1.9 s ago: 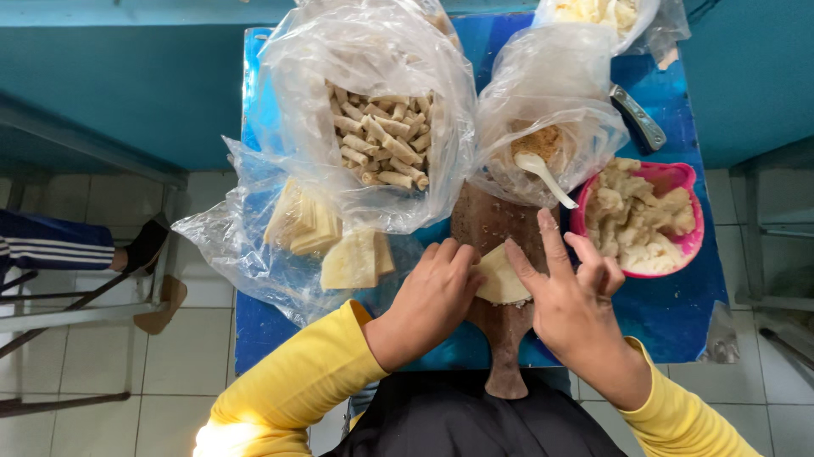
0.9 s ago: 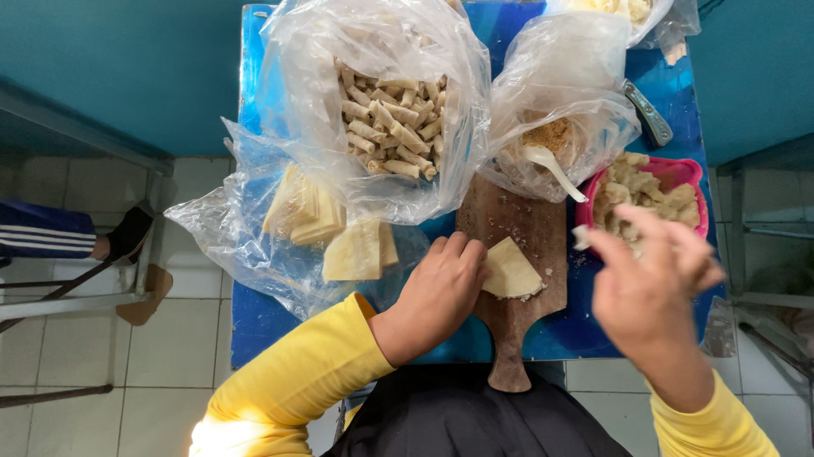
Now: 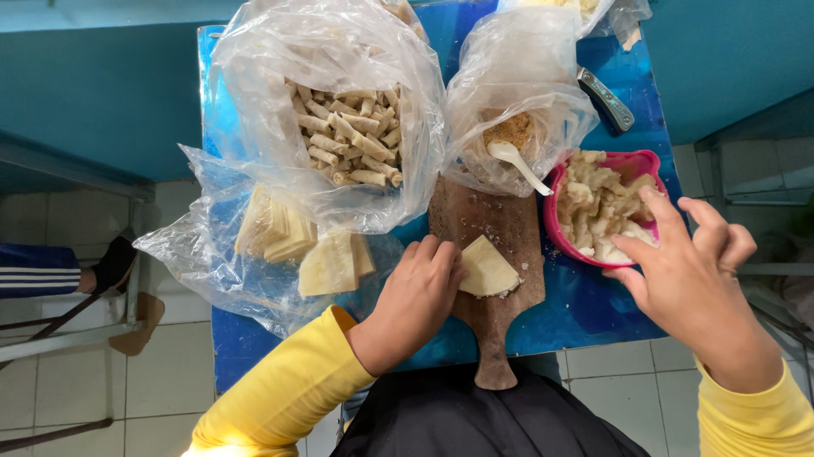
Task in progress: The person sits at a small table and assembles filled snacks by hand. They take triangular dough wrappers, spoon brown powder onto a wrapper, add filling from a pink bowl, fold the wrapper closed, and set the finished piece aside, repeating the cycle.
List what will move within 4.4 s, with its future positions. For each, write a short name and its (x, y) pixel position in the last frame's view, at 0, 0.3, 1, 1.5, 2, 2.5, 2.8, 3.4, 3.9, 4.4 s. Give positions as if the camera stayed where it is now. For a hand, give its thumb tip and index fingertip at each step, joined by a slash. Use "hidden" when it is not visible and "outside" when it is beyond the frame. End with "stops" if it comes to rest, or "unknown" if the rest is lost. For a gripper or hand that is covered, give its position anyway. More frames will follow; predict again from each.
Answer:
right hand: (615, 273)/(622, 246) (623, 268)/(624, 251) (623, 263)/(631, 257) (604, 270)/(624, 247) (539, 270)/(509, 233) (535, 279)/(489, 254) (543, 267)/(494, 245) (524, 271)/(483, 238) (525, 283)/(480, 256) (526, 288)/(479, 262)

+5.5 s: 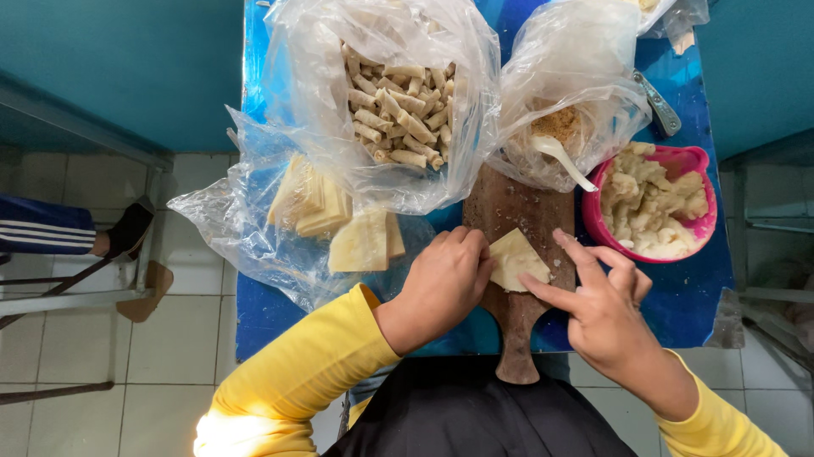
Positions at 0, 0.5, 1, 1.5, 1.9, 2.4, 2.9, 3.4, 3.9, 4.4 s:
right hand: (581, 312)/(524, 281) (593, 299)/(538, 265) (569, 286)/(525, 262) (560, 293)/(514, 266) (572, 261)/(535, 237) (579, 266)/(525, 235) (587, 300)/(532, 262) (580, 294)/(526, 259) (596, 278)/(553, 260) (579, 310)/(535, 279)

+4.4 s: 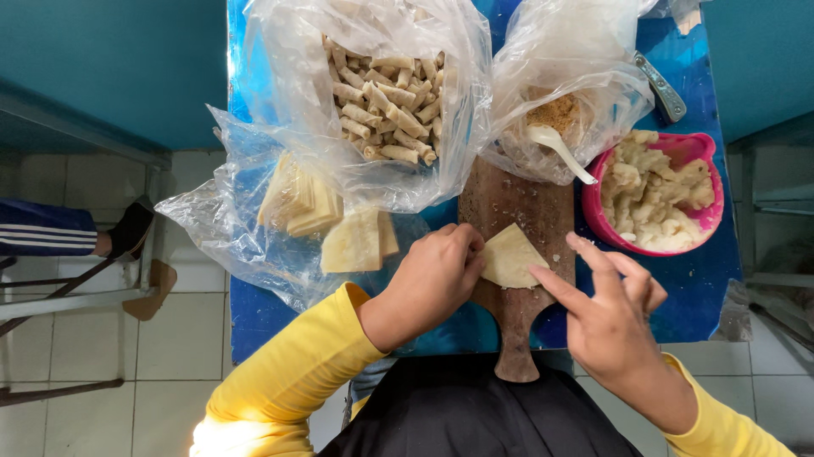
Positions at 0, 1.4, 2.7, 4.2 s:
white plastic spoon: (560, 149) (560, 149) (556, 115) (543, 264)
left hand: (481, 260)/(473, 248) (493, 269)/(491, 251) (482, 267)/(474, 260) (484, 271)/(480, 243)
right hand: (579, 305)/(533, 273) (599, 215)/(608, 180) (580, 101)/(571, 102) (579, 298)/(569, 282)

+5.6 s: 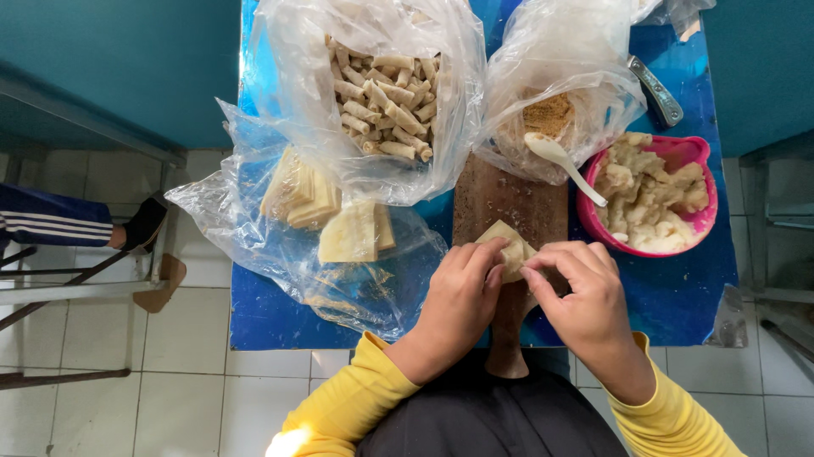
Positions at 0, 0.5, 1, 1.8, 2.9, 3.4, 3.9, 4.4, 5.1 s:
left hand: (500, 271)/(504, 241) (504, 272)/(502, 257) (514, 275)/(510, 266) (501, 275)/(495, 269) (495, 267)/(496, 261) (492, 273)/(498, 260) (489, 265)/(490, 258) (482, 273)/(498, 260) (480, 265)/(496, 246)
right hand: (528, 272)/(534, 262) (523, 273)/(527, 254) (528, 263)/(534, 246) (540, 270)/(537, 256) (513, 265)/(515, 256) (524, 264)/(511, 253) (512, 265)/(513, 258) (513, 268)/(510, 257) (518, 253)/(512, 246)

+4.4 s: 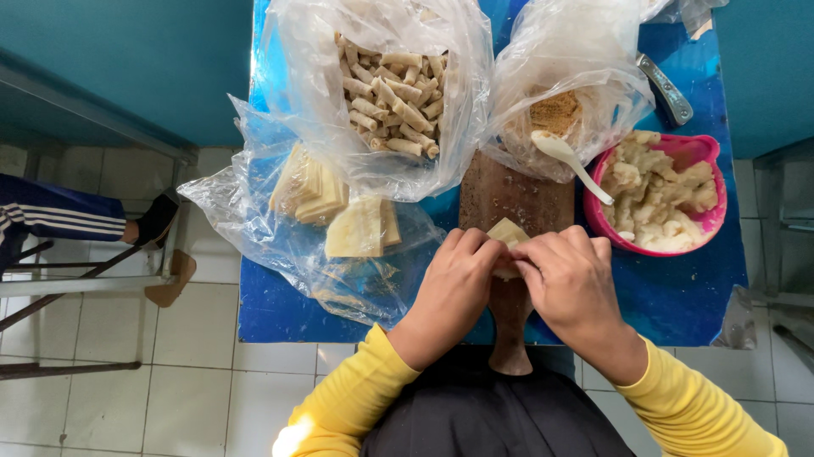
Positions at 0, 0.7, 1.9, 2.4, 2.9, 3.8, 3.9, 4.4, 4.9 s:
triangular dough wrapper: (506, 246) (507, 240) (511, 257) (511, 261) (527, 278) (520, 284) stops
left hand: (487, 269)/(503, 255) (486, 261)/(501, 242) (503, 265)/(497, 213) (511, 273)/(507, 240) (526, 286)/(536, 259) (519, 294)/(524, 260) (518, 293)/(525, 258) (517, 289)/(518, 251) (516, 289)/(516, 253)
right hand: (518, 264)/(516, 253) (524, 249)/(517, 242) (526, 279)/(525, 251) (523, 274)/(529, 258) (619, 257)/(632, 242) (620, 257)/(642, 250) (613, 264)/(636, 248) (571, 290)/(536, 268) (576, 302)/(551, 284)

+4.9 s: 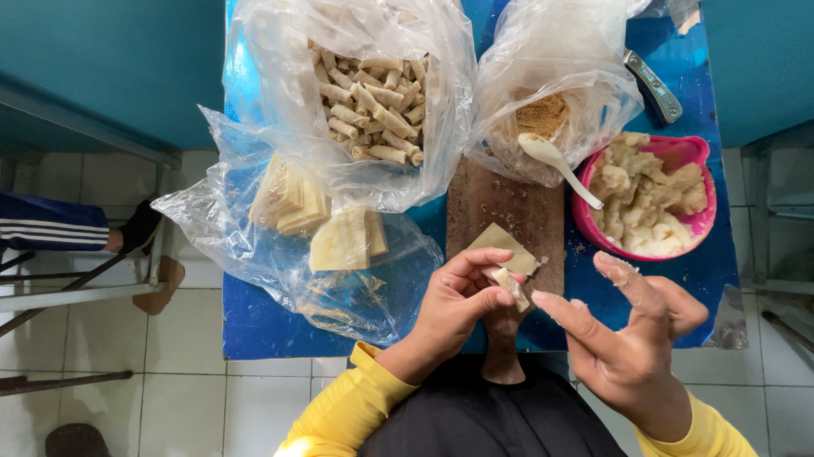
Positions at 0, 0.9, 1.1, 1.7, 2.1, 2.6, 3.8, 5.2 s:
triangular dough wrapper: (513, 288) (512, 288) (512, 288) (514, 289) (512, 287) (511, 286) (510, 280) (395, 191)
left hand: (507, 296)/(506, 258) (504, 292)/(509, 255) (504, 291)/(510, 251) (510, 293)/(511, 247) (504, 290)/(509, 247) (503, 289)/(504, 243) (502, 286)/(504, 244) (388, 199)/(383, 185)
right hand: (568, 309)/(542, 293) (574, 306)/(538, 293) (567, 300)/(526, 285) (566, 298)/(525, 287) (573, 300)/(535, 287) (583, 307)/(536, 293) (583, 304)/(536, 289) (629, 271)/(627, 255)

